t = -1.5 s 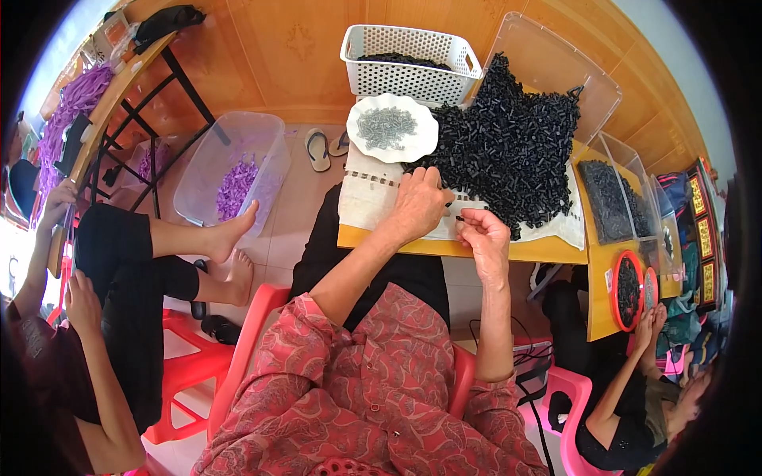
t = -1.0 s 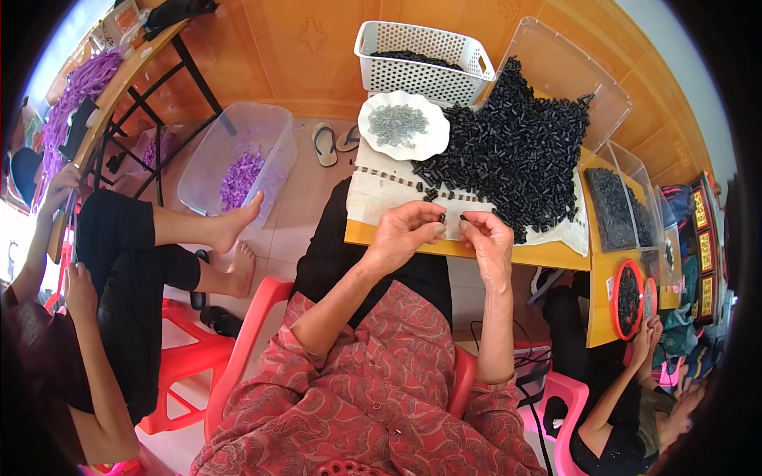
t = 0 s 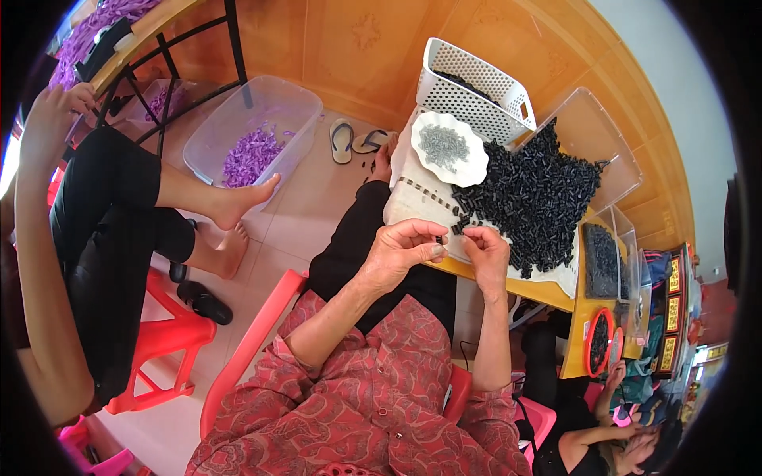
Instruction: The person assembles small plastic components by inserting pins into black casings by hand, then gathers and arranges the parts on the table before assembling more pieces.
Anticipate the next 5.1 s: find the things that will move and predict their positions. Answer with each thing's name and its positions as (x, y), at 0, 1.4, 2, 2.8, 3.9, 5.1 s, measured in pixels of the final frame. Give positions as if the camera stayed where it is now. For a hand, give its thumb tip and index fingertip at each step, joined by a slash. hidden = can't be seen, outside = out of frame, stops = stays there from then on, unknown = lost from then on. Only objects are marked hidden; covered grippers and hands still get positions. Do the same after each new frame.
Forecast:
small black plastic casing: (439, 239) (421, 229) (420, 229) (419, 231) (420, 229) (427, 237)
left hand: (436, 248)/(441, 231) (420, 234)/(425, 223) (420, 235)/(424, 223) (418, 235)/(423, 224) (408, 232)/(418, 217) (419, 241)/(426, 226)
right hand: (464, 240)/(466, 235) (463, 192)/(452, 169) (463, 183)/(450, 170) (462, 180)/(448, 173) (442, 242)/(446, 238) (441, 244)/(444, 240)

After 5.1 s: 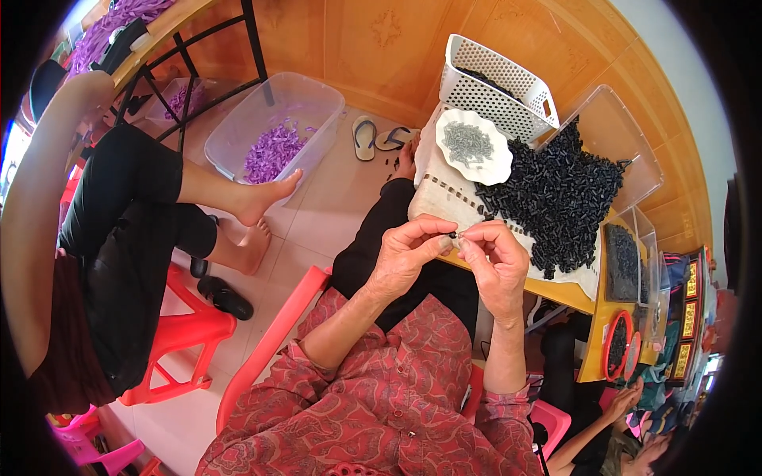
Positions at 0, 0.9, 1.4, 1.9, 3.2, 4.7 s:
small black plastic pin: hidden hidden hidden hidden (478, 235) (470, 251)
right hand: (466, 243)/(470, 239) (460, 252)/(464, 248) (472, 251)/(473, 250) (493, 243)/(493, 240) (481, 242)/(483, 239) (475, 256)/(477, 249)

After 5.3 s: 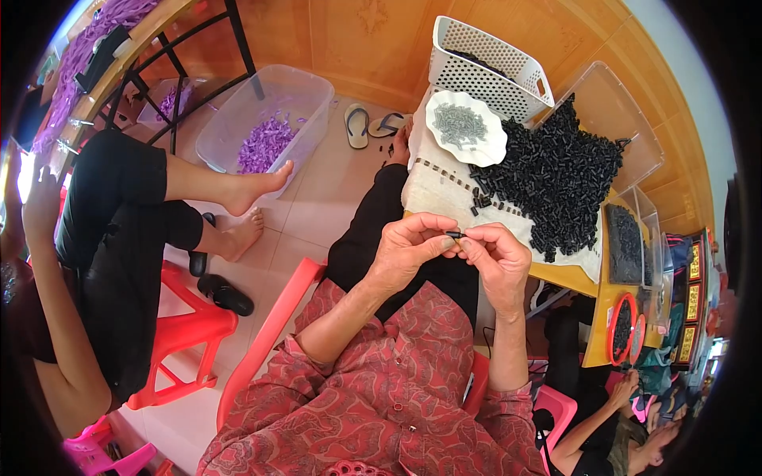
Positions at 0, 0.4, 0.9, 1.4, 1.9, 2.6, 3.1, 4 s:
small black plastic casing: (452, 234) (454, 236) (455, 235) (455, 238) (456, 239) (458, 240) (457, 242) (463, 255)
left hand: (444, 242)/(450, 224) (447, 244)/(453, 226) (442, 236)/(452, 227) (446, 237)/(455, 233) (443, 234)/(454, 231) (449, 238)/(457, 234) (449, 240)/(457, 237) (455, 251)/(463, 248)
right hand: (468, 242)/(468, 234) (469, 242)/(469, 236) (467, 243)/(469, 238) (464, 246)/(468, 241) (468, 249)/(471, 244) (467, 249)/(472, 244) (466, 249)/(468, 247) (463, 263)/(475, 256)

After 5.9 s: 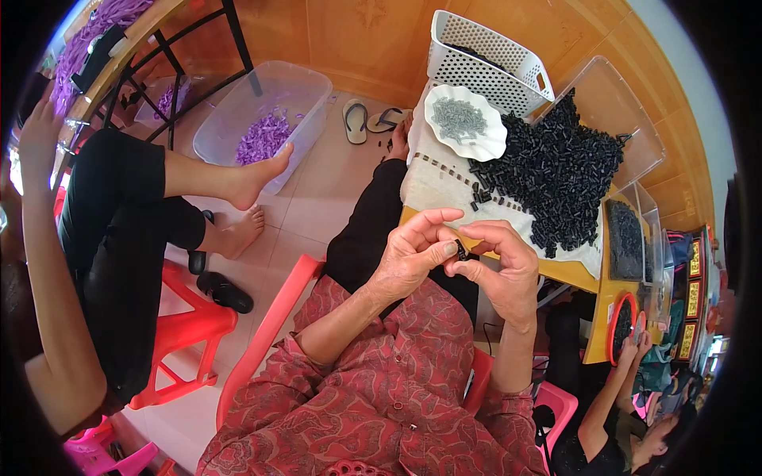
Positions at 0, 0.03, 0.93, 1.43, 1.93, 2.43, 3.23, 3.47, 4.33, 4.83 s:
small black plastic casing: (461, 250) (461, 251) (464, 249) (463, 247) (464, 243) (452, 221) hidden hidden hidden hidden
left hand: (451, 243)/(459, 218) (452, 243)/(459, 216) (460, 275)/(468, 226) (458, 270)/(466, 227) (456, 257)/(464, 214) (445, 219)/(455, 205) (495, 47)/(485, 49) (484, 127)/(481, 129) (475, 205)/(475, 180) (484, 201)/(486, 181)
right hand: (455, 266)/(469, 235) (454, 267)/(468, 235) (460, 261)/(471, 238) (461, 256)/(470, 238) (458, 259)/(469, 229) (428, 327)/(442, 327) outside (444, 367)/(462, 325) (517, 235)/(523, 226) (533, 215)/(537, 197)

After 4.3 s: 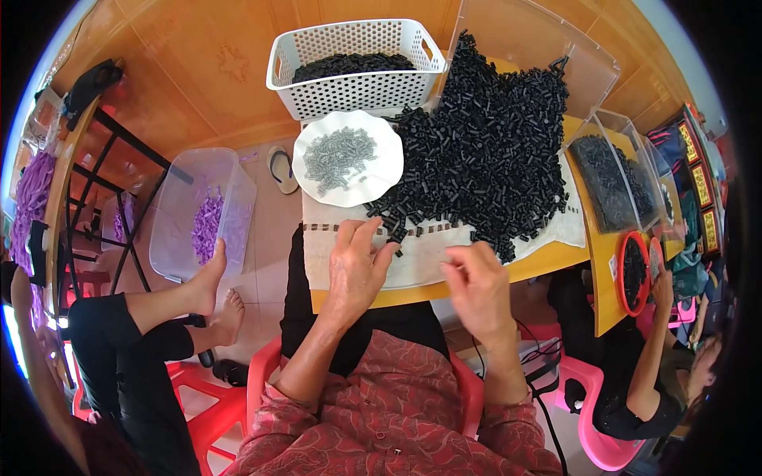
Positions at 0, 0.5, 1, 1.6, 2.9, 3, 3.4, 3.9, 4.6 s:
handful of black plastic parts: hidden hidden hidden (449, 214) (453, 230) (449, 231) (453, 236) (470, 238) (448, 235)
left hand: (392, 247)/(380, 220) (399, 239)/(392, 217) (404, 230)/(398, 203) (428, 224)/(433, 196) (420, 227)/(442, 205) (419, 228)/(441, 206) (414, 238)/(436, 218) (432, 247)/(454, 232) (456, 305)/(466, 286)
right hand: (447, 268)/(450, 257) (468, 226)/(464, 203) (438, 222)/(425, 191) (464, 224)/(456, 197) (473, 222)/(462, 206) (474, 225)/(460, 208) (487, 226)/(474, 209) (502, 253)/(512, 233) (499, 258)/(512, 238)

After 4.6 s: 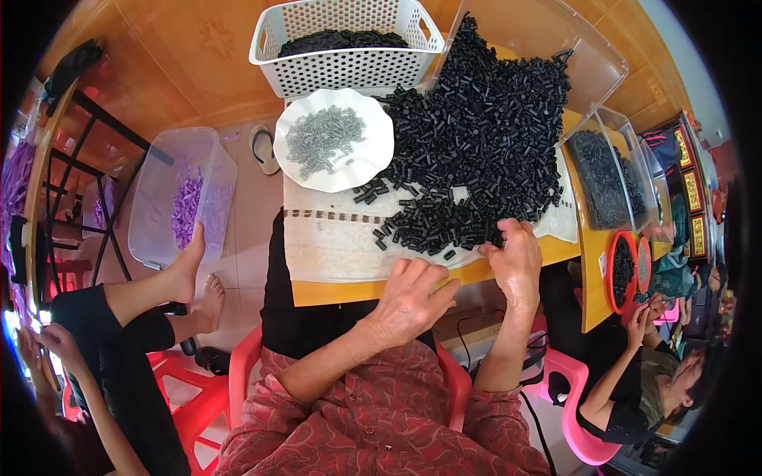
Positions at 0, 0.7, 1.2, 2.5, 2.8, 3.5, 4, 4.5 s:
left hand: (444, 298)/(455, 279) (462, 283)/(467, 263) (466, 283)/(464, 272) (460, 279)/(464, 263) (456, 277)/(462, 251) (474, 321)/(476, 313) outside outside
right hand: (489, 249)/(503, 229) (494, 247)/(501, 229) (492, 248)/(502, 228) (508, 220)/(501, 200) (514, 244)/(515, 234) (486, 243)/(490, 233) (495, 238)/(495, 220) (493, 230)/(498, 213)

